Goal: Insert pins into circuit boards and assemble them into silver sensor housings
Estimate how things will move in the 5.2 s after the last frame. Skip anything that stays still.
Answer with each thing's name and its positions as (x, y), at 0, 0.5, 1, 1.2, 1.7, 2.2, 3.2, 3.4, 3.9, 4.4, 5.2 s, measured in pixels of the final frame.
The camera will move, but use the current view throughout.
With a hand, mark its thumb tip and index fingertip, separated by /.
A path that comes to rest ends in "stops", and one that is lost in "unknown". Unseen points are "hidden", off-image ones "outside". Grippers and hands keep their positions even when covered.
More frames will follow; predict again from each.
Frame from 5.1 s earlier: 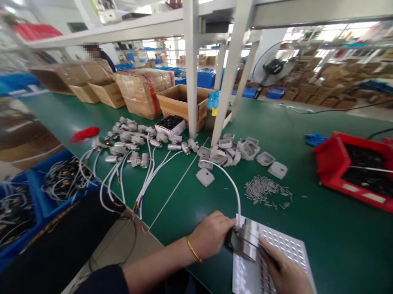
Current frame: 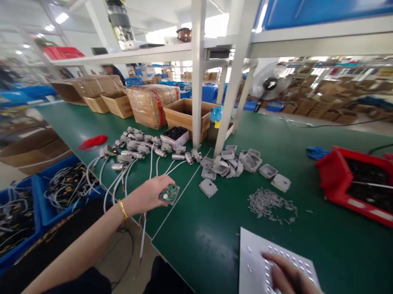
silver sensor housing with white cable: (169, 194) (232, 235) (236, 232) (236, 234) (247, 277) (263, 281) (245, 235) (244, 236) (244, 235) (243, 235) (244, 227)
metal tweezers: hidden hidden (266, 256) (268, 251) outside (322, 290) (323, 284) (289, 258) (286, 255) (284, 254) (293, 175)
left hand: (167, 202)/(176, 187) (232, 258)/(233, 218) (240, 253)/(232, 213) (240, 255)/(234, 220) outside/(254, 266) outside/(270, 284) (253, 260)/(245, 221) (253, 261)/(246, 222) (252, 260)/(244, 221) (252, 259)/(244, 221) (242, 239)/(247, 228)

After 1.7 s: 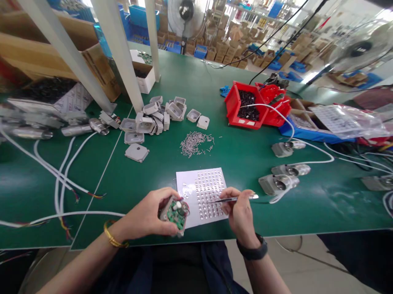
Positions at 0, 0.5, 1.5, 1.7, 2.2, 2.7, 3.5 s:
silver sensor housing with white cable: (175, 213) (190, 203) (173, 181) (173, 182) (174, 181) (173, 181) (172, 174)
metal tweezers: (233, 198) (224, 183) (223, 181) (203, 180) (201, 179) (199, 179) (207, 112)
left hand: (180, 224)/(181, 200) (198, 221)/(196, 201) (180, 196)/(171, 169) (182, 195)/(173, 170) (181, 195)/(173, 169) (181, 195)/(172, 169) (173, 185)/(173, 175)
right hand: (249, 187)/(220, 194) (209, 177)/(208, 180) (212, 177)/(213, 178) (199, 178)/(200, 180) (192, 178)/(194, 179) (190, 177)/(192, 179) (204, 123)/(209, 115)

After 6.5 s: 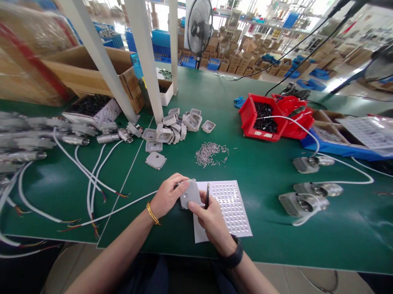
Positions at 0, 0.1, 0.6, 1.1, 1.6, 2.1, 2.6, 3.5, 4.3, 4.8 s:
silver sensor housing with white cable: (188, 196) (188, 196) (187, 198) (179, 210) (193, 212) stops
metal tweezers: (207, 196) (207, 196) (205, 199) (191, 232) (214, 162) (208, 162) (224, 182) (207, 210) (223, 218) (207, 245)
left hand: (189, 181)/(193, 183) (188, 180)/(192, 184) (188, 187)/(192, 184) (182, 229)/(177, 207) (176, 211)/(184, 197) (189, 188)/(188, 189) (171, 204)/(171, 204) (183, 204)/(180, 205) (182, 201)/(183, 206) (179, 182)/(183, 178)
right hand: (189, 203)/(190, 193) (188, 202)/(190, 192) (186, 205)/(189, 194) (194, 219)/(182, 220) (210, 167)/(210, 163) (212, 164)/(211, 165) (214, 183)/(213, 185) (208, 202)/(200, 200) (213, 218)/(210, 217) (213, 233)/(201, 225)

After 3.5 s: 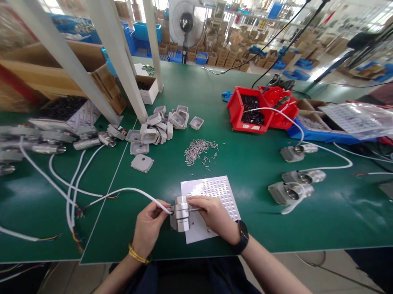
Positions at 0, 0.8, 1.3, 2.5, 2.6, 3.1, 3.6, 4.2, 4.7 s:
silver sensor housing with white cable: (181, 214) (180, 214) (181, 214) (182, 214) (183, 211) (184, 200) (270, 199) (377, 201) (307, 177)
metal tweezers: (196, 210) (213, 217) (197, 247) (194, 227) (198, 225) (212, 215) (229, 202) hidden hidden
left hand: (170, 208)/(169, 208) (170, 204)/(171, 208) (166, 185)/(171, 179) (163, 233)/(170, 233) (163, 234)/(170, 235) unknown
right hand: (197, 202)/(189, 201) (203, 219)/(199, 217) (203, 234)/(190, 228) (194, 225)/(187, 203) unknown

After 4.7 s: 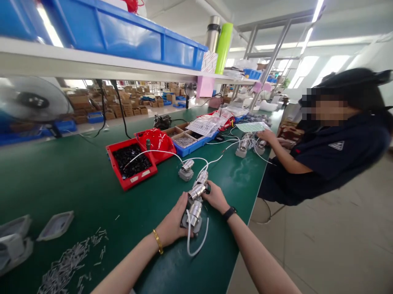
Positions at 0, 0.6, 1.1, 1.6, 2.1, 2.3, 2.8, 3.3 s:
silver sensor housing with white cable: (193, 219) (210, 183) (210, 177) (210, 177) (212, 170) (208, 169) (203, 167) (194, 163)
silver sensor housing with white cable: (198, 191) (217, 170) (221, 160) stops
left hand: (192, 237)/(187, 193) (209, 190)/(210, 173) (207, 185)/(200, 183) (188, 144)/(174, 133) (213, 173)/(208, 165) (208, 171)/(204, 163) (204, 169)/(201, 163) (196, 164)/(191, 161)
right hand: (202, 193)/(203, 183) (219, 172)/(222, 165) (217, 166)/(221, 161) (217, 166)/(222, 161) stops

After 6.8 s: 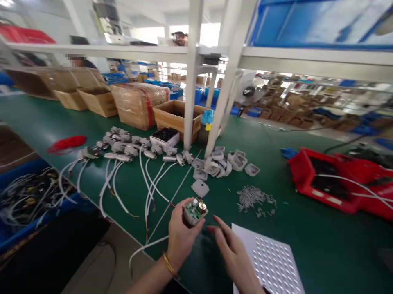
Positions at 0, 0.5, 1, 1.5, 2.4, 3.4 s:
silver sensor housing with white cable: (194, 212) (225, 242) (254, 291) (257, 277) (234, 236) (232, 236)
metal tweezers: hidden (244, 250) (310, 287) (302, 276) (284, 261) (268, 249)
left hand: (199, 219)/(190, 202) (233, 266)/(222, 221) outside/(262, 282) outside/(265, 252) (245, 259)/(232, 222) (239, 258)/(230, 221)
right hand: (213, 226)/(210, 217) (235, 246)/(231, 230) (305, 272)/(287, 273) (277, 253)/(274, 260) (279, 254)/(275, 256) (259, 240)/(257, 244)

